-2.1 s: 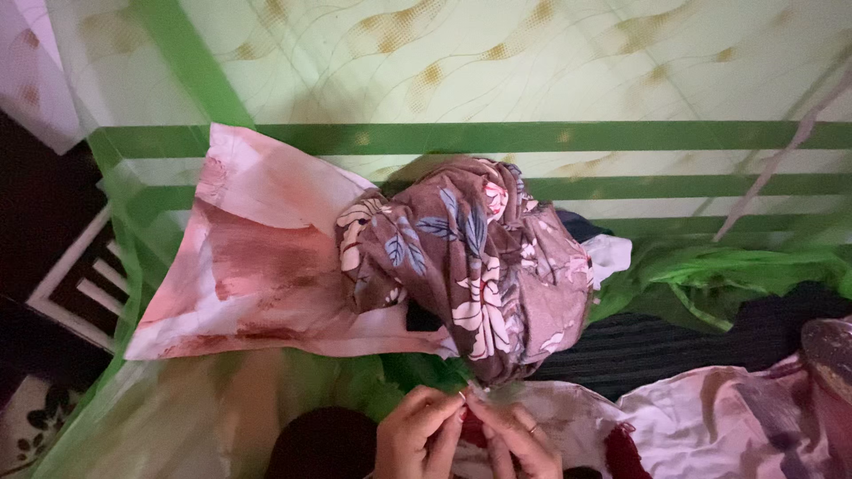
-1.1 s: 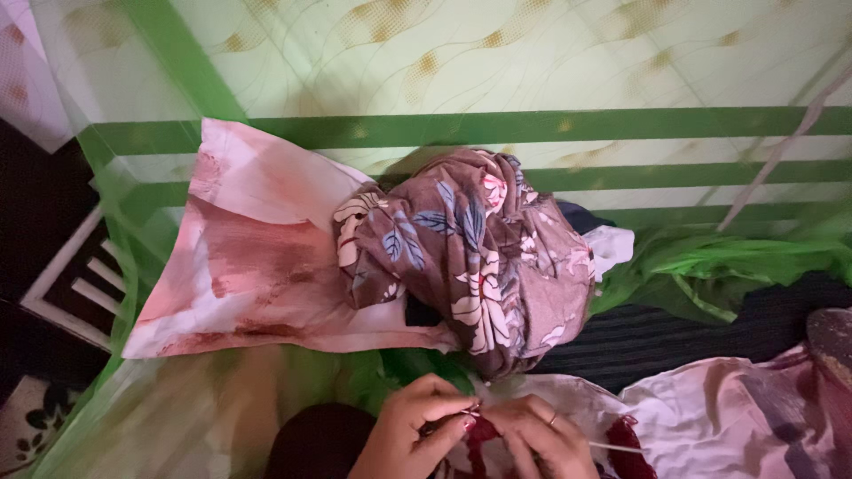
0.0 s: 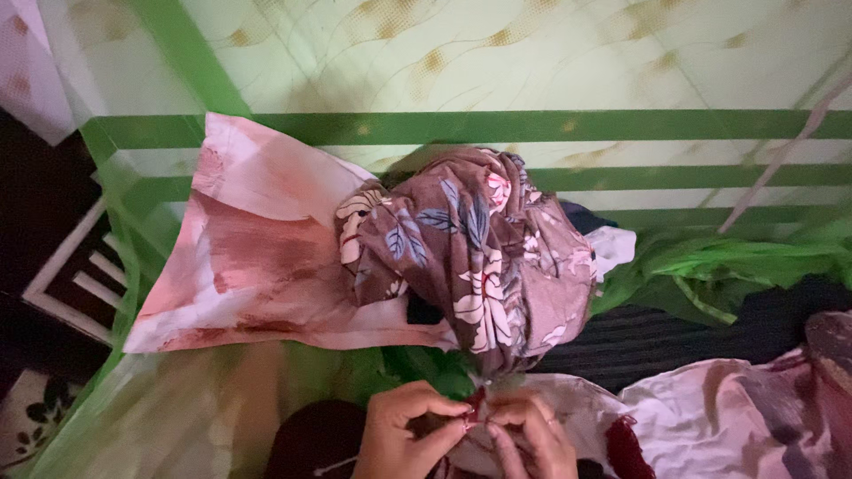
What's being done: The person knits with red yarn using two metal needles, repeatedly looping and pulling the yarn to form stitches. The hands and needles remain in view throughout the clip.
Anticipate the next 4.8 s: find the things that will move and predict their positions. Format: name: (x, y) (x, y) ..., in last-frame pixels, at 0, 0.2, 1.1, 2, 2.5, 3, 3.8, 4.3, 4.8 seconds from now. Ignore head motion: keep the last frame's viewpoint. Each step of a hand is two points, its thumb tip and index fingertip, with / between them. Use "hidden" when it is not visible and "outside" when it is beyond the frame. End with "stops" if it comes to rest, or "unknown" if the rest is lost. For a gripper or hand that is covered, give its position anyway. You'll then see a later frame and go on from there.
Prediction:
red knitted piece: (474, 410) (473, 446) (477, 413) (479, 426) (470, 403) (471, 441) (475, 410) (473, 417) (475, 429)
metal knitting needle: (397, 442) hidden hidden (441, 415) (399, 434) (420, 420) (452, 399) (447, 408) (442, 417)
metal knitting needle: (477, 386) hidden hidden (560, 433) (470, 373) hidden hidden (539, 434) (565, 432)
left hand: (462, 421)/(461, 409) (459, 436)/(468, 426) (459, 408)/(463, 393) (460, 415)/(475, 399) (464, 409)/(460, 396) (462, 430)/(463, 417) (458, 405)/(458, 390) (450, 404)/(459, 390) (456, 415)/(469, 397)
right hand: (492, 427)/(497, 423) (491, 426)/(496, 422) (499, 410)/(490, 390) (498, 423)/(496, 409) (498, 415)/(501, 415) (493, 425)/(497, 423) (493, 414)/(491, 395) (500, 414)/(486, 398) (499, 426)/(489, 410)

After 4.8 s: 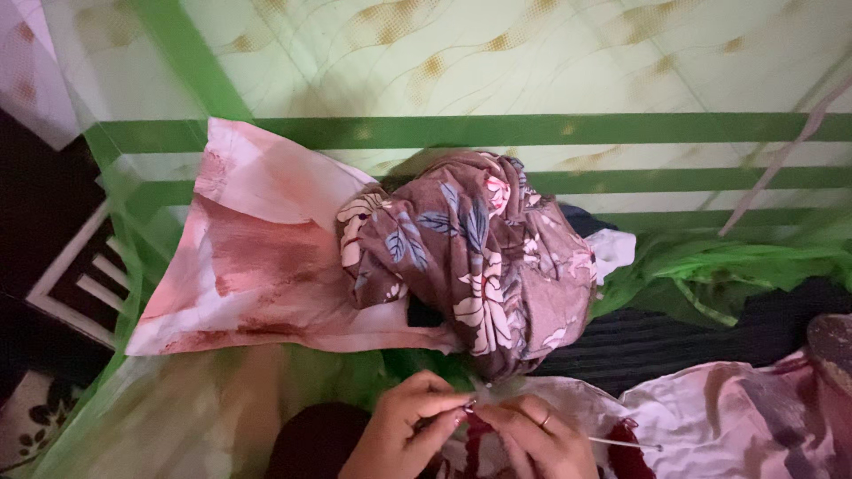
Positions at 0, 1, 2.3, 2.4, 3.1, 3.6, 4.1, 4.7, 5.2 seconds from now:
red knitted piece: (475, 430) (470, 444) (474, 413) (473, 417) (477, 425) (459, 393) (469, 444) (474, 418) (478, 417)
metal knitting needle: (442, 418) hidden (451, 402) (445, 404) (440, 419) (377, 442) (440, 428) (454, 403) hidden
metal knitting needle: (564, 432) hidden (491, 403) (519, 428) (539, 431) (439, 338) hidden hidden (482, 391)
left hand: (455, 415)/(469, 398) (459, 438)/(456, 431) (456, 409)/(463, 392) (453, 408)/(462, 392) (464, 421)/(476, 402) (464, 410)/(464, 397) (462, 430)/(467, 417) (460, 405)/(460, 393) (462, 410)/(468, 392)
right hand: (499, 426)/(489, 410) (488, 432)/(496, 429) (504, 411)/(493, 393) (503, 417)/(490, 400) (490, 420)/(497, 408) (488, 421)/(490, 424) (489, 424)/(491, 421) (489, 417)/(500, 413) (495, 415)/(501, 416)

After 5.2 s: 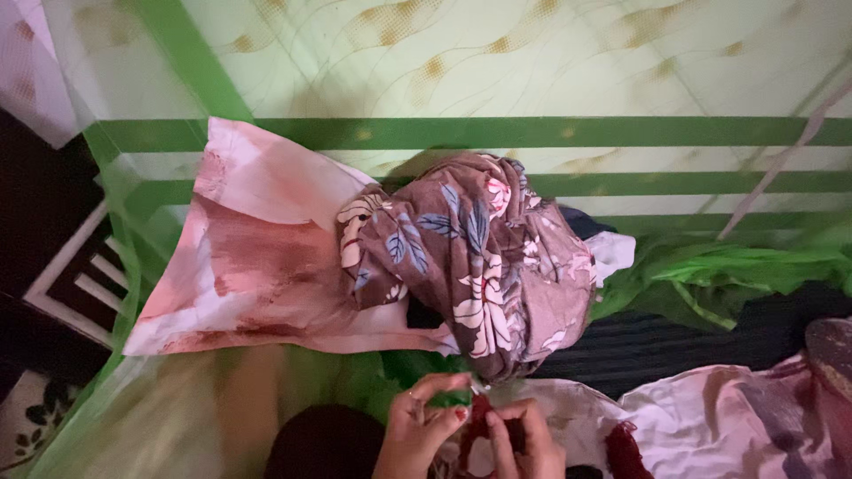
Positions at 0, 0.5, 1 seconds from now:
right hand: (493, 417)/(500, 419) (504, 434)/(500, 432) (496, 418)/(495, 410)

